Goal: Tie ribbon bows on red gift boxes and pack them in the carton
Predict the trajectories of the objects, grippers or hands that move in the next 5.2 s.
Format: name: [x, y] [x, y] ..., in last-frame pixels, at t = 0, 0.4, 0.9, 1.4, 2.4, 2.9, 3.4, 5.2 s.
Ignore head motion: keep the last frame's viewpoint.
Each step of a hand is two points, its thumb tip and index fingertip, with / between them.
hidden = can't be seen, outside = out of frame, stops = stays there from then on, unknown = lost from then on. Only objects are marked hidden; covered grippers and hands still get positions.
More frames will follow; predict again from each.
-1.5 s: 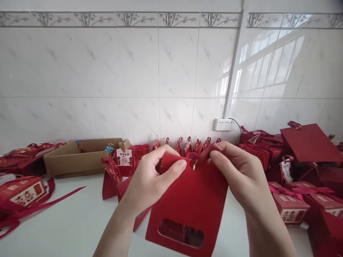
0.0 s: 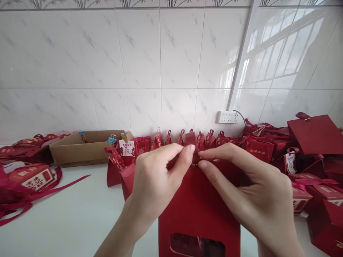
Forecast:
red gift box with window and loop handle: [198, 213] [196, 206] [201, 213] [197, 209] [199, 210] [199, 208] [203, 201] [202, 201]
left hand: [190, 148]/[178, 173] [185, 145]/[177, 169] [190, 150]/[188, 163] [191, 147]/[192, 158] [191, 145]/[192, 153] [190, 146]/[190, 156] [190, 146]/[190, 158] [194, 154]/[187, 165]
right hand: [205, 163]/[201, 160] [201, 165]/[190, 160] [201, 162]/[193, 163] [199, 162]/[191, 164] [199, 161]/[194, 155] [198, 157]/[195, 160] [199, 155]/[199, 161] [204, 151]/[201, 157]

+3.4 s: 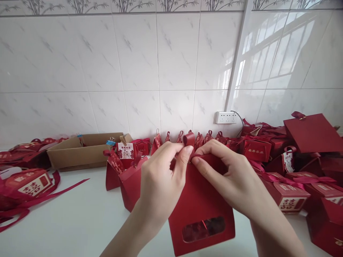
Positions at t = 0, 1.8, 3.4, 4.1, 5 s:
red gift box with window and loop handle: [200, 203] [199, 203] [199, 152] [205, 151] [196, 206]
left hand: [187, 148]/[187, 160] [191, 156]/[185, 167] [217, 198]/[198, 133] [187, 153]/[189, 136] [177, 147]/[187, 152]
right hand: [196, 157]/[196, 163] [200, 153]/[198, 159] [215, 126]/[204, 136] [225, 133]/[214, 137] [188, 148]/[188, 163]

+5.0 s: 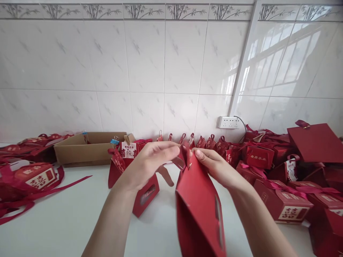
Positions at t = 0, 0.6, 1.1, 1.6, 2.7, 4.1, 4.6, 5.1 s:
red gift box with window and loop handle: [199, 206] [227, 219] [177, 200] [188, 199] hidden hidden hidden hidden
left hand: [183, 148]/[191, 154] [197, 153]/[190, 156] [167, 132]/[167, 132] [179, 139]/[176, 149] unknown

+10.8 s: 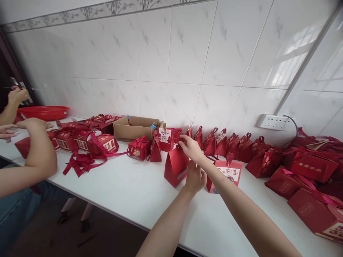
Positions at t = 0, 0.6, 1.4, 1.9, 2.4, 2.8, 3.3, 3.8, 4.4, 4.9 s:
red gift box with window and loop handle: [177, 166] [237, 188] [258, 186] [266, 183] [266, 183] [259, 189] [269, 188] [265, 183] [266, 189] [267, 186]
left hand: [202, 170]/[204, 161] [268, 164]/[274, 175] [261, 142]/[259, 151] [255, 137]/[260, 146] [254, 137]/[259, 151] [249, 139]/[250, 153] [256, 137]/[249, 153] [252, 138]/[248, 152] [253, 140]/[242, 157] [257, 138]/[249, 156]
right hand: [181, 141]/[179, 137] [237, 135]/[237, 131] [264, 134]/[267, 130] [263, 152]/[265, 149] [267, 153]/[270, 144] [263, 155]/[260, 155] [268, 153]/[267, 147] [267, 151]/[262, 146] [263, 153]/[258, 151] [268, 151]/[264, 149]

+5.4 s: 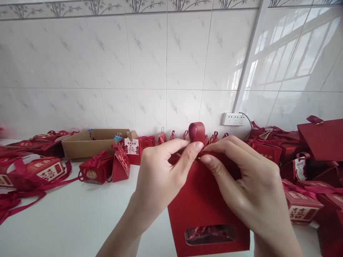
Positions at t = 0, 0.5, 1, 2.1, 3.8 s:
red gift box with window and loop handle: [207, 207] [202, 205] [207, 209] [206, 199] [203, 198]
left hand: [198, 146]/[193, 162] [189, 141]/[189, 161] [195, 142]/[194, 162] [191, 141]/[187, 158] [196, 157]/[197, 164]
right hand: [207, 155]/[202, 158] [202, 159]/[195, 154] [205, 160]/[192, 163] [207, 156]/[202, 146] [206, 157]/[208, 157]

